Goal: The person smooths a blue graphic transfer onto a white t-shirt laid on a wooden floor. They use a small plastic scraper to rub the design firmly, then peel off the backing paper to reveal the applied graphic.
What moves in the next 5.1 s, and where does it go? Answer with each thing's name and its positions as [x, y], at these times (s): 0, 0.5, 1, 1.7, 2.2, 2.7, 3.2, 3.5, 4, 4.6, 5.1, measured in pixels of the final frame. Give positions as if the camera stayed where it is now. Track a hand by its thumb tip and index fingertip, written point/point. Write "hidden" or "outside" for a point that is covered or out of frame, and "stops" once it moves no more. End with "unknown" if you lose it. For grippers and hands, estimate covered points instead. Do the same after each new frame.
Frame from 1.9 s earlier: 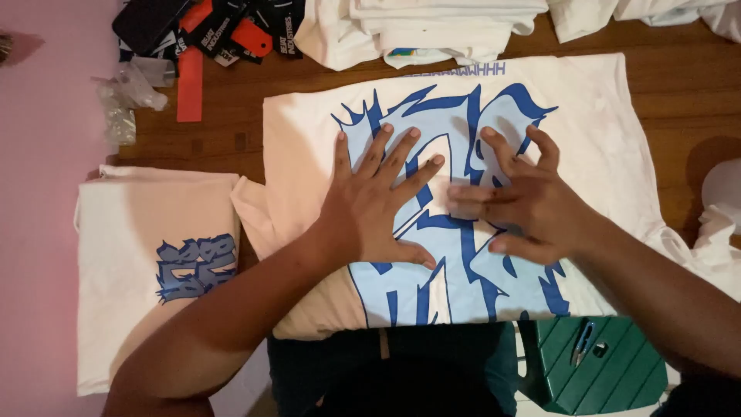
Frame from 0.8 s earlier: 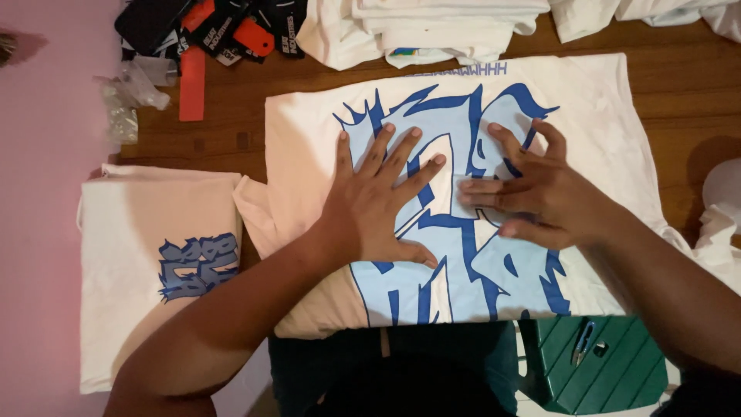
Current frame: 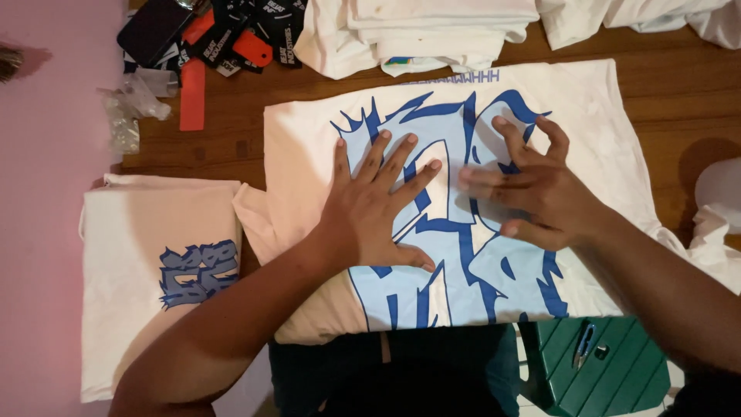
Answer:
loop of clear adhesive tape: [474, 183] [461, 217] [487, 164] [491, 175] [464, 178] [468, 174] [460, 206] [461, 213] [468, 173] [465, 194] [463, 213]
left hand: [432, 267]/[437, 161] [433, 268]/[438, 162] [435, 264]/[442, 167] [464, 241]/[480, 136] [463, 241]/[478, 131] [463, 243]/[479, 132] [458, 252]/[480, 134] [452, 258]/[479, 132] stops
right hand: [504, 225]/[461, 186] [496, 267]/[452, 226] [495, 212]/[477, 179] [509, 237]/[478, 189] [488, 222]/[453, 182] [487, 222]/[458, 179] [487, 257]/[450, 216] [489, 261]/[450, 222] [491, 213]/[459, 179] [491, 245]/[453, 202] [492, 260]/[453, 222]

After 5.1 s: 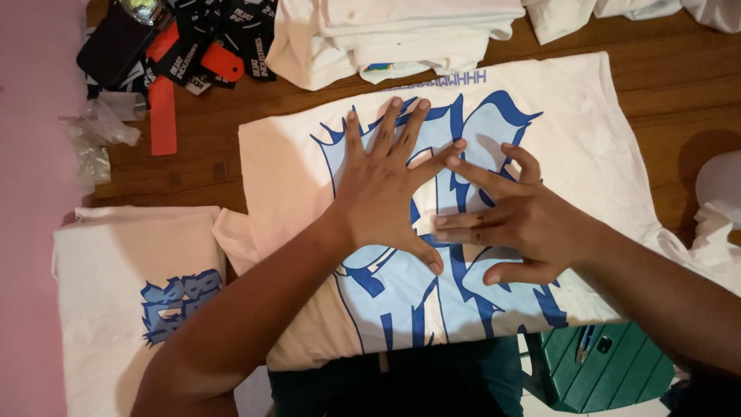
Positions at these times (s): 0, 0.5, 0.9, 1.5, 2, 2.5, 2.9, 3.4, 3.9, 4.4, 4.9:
loop of clear adhesive tape: [449, 228] [452, 192] [441, 215] [457, 222] [456, 189] [450, 231] [453, 221] [462, 179] [441, 207] [442, 191] [439, 230]
right hand: [482, 279]/[440, 237] [472, 240]/[439, 196] [472, 274]/[430, 220] [488, 267]/[455, 233] [484, 245]/[446, 192] [482, 283]/[445, 241] [488, 269]/[464, 238] [480, 232]/[449, 179] [464, 267]/[432, 210] [460, 246]/[429, 189] [471, 278]/[434, 244]

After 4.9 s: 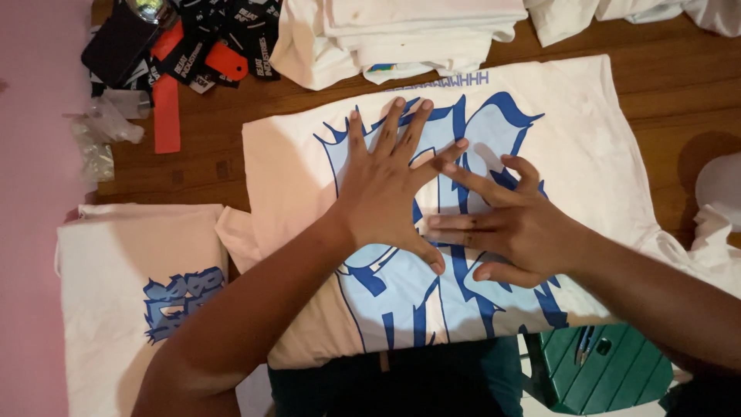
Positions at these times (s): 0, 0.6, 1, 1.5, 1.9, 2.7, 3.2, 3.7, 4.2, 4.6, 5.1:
loop of clear adhesive tape: [441, 229] [512, 135] [437, 123] [431, 142] [429, 139] [422, 140] [423, 139] [424, 134] [420, 130] [423, 129] [425, 144]
left hand: [445, 273]/[465, 138] [444, 175]/[428, 145] [403, 145]/[401, 133] [420, 164]/[412, 149] [405, 151]/[398, 142] [394, 136]/[399, 139] [399, 136]/[402, 142] [400, 135]/[402, 134] [398, 131]/[399, 135] [399, 134]/[400, 138] [404, 145]/[405, 154]
right hand: [473, 277]/[435, 243] [544, 159]/[507, 134] [524, 106]/[435, 119] [488, 121]/[438, 146] [482, 127]/[433, 142] [492, 116]/[415, 137] [495, 108]/[436, 136] [489, 106]/[433, 129] [502, 93]/[439, 116] [481, 133]/[439, 136] [457, 162]/[434, 145]

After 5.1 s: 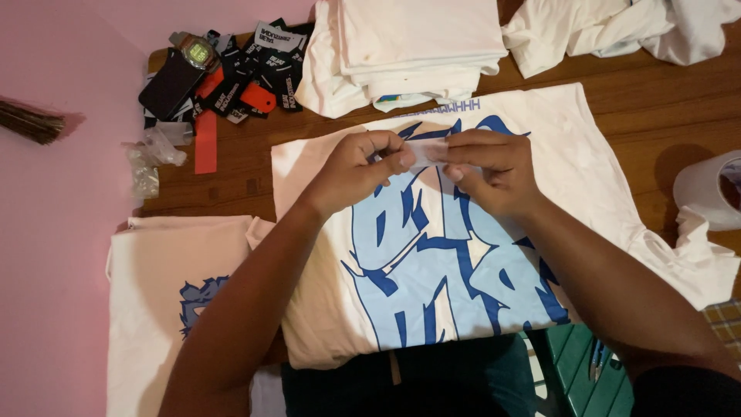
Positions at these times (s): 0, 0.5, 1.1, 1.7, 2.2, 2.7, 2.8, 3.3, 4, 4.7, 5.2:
loop of clear adhesive tape: [427, 152] [429, 158] [429, 155] [421, 166] [422, 165] [423, 164] [425, 162] [428, 151] [430, 151] [429, 155] [428, 162]
left hand: [410, 155]/[410, 163] [415, 160]/[415, 169] [399, 143]/[405, 154] [409, 156]/[410, 152] [404, 157]/[412, 150] [407, 156]/[413, 150] [408, 158]/[416, 150] [398, 155]/[403, 153] [414, 160]/[414, 157] [403, 155]/[408, 146] [404, 152]/[410, 150]
right hand: [454, 162]/[435, 150] [427, 179]/[423, 164] [433, 170]/[429, 163] [425, 183]/[422, 182] [430, 184]/[421, 186] [429, 181]/[415, 176] [430, 182]/[417, 178] [433, 168]/[422, 162] [432, 166]/[421, 155] [436, 167]/[429, 178] [435, 175]/[421, 177]

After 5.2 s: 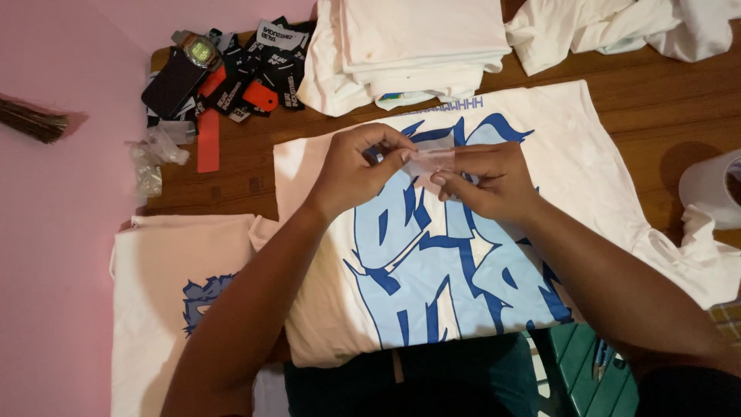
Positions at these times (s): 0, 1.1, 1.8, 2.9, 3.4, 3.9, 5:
loop of clear adhesive tape: [431, 161] [421, 191] [420, 199] [417, 213] [416, 218] [419, 183] [437, 142]
left hand: [406, 151]/[412, 148] [417, 173]/[420, 180] [413, 164]/[420, 181] [424, 190]/[424, 199] [428, 195]/[427, 207] [418, 156]/[427, 164] [411, 158]/[412, 154]
right hand: [438, 174]/[424, 175] [425, 203]/[410, 203] [420, 209]/[401, 211] [422, 224]/[404, 229] [422, 238]/[407, 242] [433, 189]/[414, 185] [448, 148]/[433, 136]

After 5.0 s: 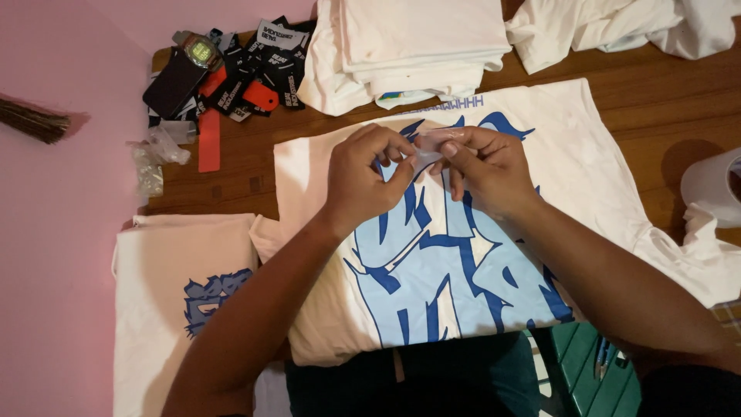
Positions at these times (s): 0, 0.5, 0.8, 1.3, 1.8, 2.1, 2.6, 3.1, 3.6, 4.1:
loop of clear adhesive tape: [438, 141] [431, 155] [429, 155] [429, 157] [429, 158] [428, 164] [428, 165] [426, 162] [484, 141] [468, 172]
left hand: [412, 157]/[412, 154] [418, 146]/[419, 145] [413, 146]/[419, 149] [415, 148]/[421, 151] [414, 149]/[421, 154] [415, 152]/[422, 156] [414, 155]/[422, 154] [394, 136]/[414, 135] [446, 205]/[445, 157] [448, 215]/[446, 157]
right hand: [449, 148]/[434, 135] [437, 166]/[425, 149] [431, 169]/[419, 153] [429, 170]/[418, 153] [430, 170]/[415, 158] [426, 178]/[413, 165] [428, 176]/[414, 159] [433, 164]/[416, 156] [485, 157]/[479, 150] [458, 217]/[477, 196]

